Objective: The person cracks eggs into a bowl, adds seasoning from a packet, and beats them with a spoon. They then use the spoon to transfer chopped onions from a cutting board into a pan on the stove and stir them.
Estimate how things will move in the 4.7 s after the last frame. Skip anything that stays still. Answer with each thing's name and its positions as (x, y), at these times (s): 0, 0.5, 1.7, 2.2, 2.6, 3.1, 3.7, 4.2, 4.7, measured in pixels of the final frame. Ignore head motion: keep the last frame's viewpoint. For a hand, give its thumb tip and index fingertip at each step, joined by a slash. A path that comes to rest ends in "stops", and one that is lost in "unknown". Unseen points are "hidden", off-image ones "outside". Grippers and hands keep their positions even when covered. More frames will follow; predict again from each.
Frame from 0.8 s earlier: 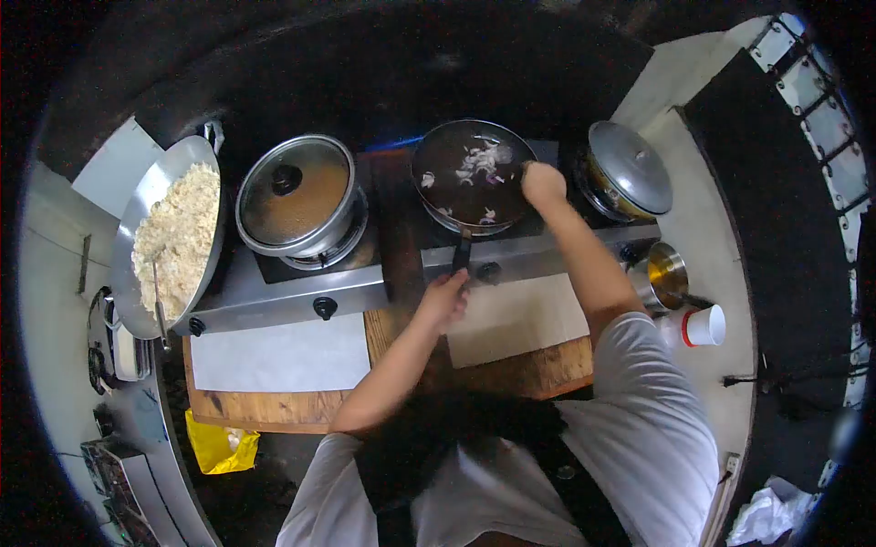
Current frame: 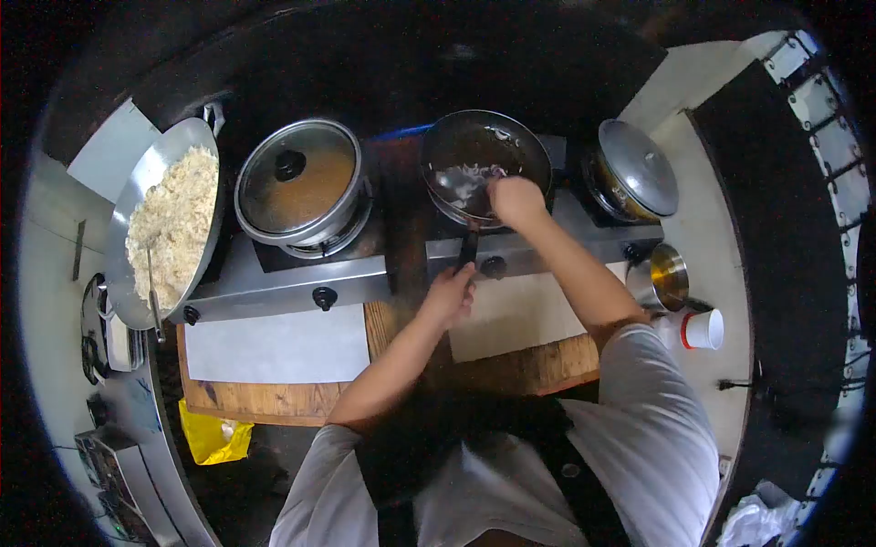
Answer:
metal spoon: (472, 182) (489, 205) (536, 162) (485, 158) (535, 164) (508, 168) (472, 158) (489, 196) (508, 177)
chopped onions: (468, 178) (490, 162) (493, 146) (469, 161) (495, 158) (480, 158) (461, 165) (483, 161) (483, 160)
right hand: (498, 185)/(498, 186) (531, 205)/(525, 200) (546, 164)/(546, 167) (512, 158)/(508, 158) (546, 174)/(544, 172) (535, 162)/(533, 163) (505, 162)/(497, 156) (509, 199)/(502, 194) (542, 179)/(539, 179)

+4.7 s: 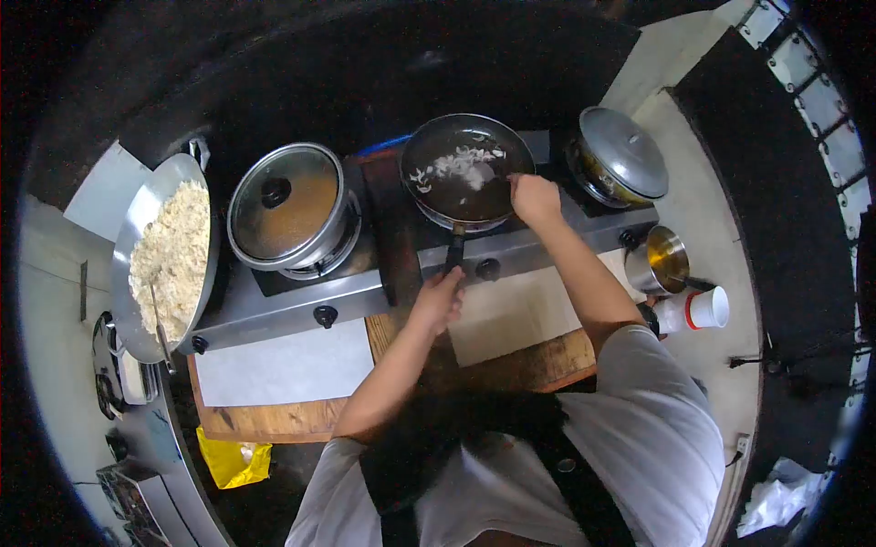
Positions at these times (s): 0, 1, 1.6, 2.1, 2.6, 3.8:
metal spoon: (491, 178) (471, 200) (455, 199) (494, 155) (450, 184) (486, 173)
chopped onions: (464, 164) (451, 178) (460, 157) (456, 156) (450, 174) (455, 167)
right hand: (525, 176)/(523, 176) (502, 191)/(490, 186) (471, 198)/(465, 193) (512, 155)/(509, 154) (485, 178)/(471, 173) (501, 172)/(498, 165)

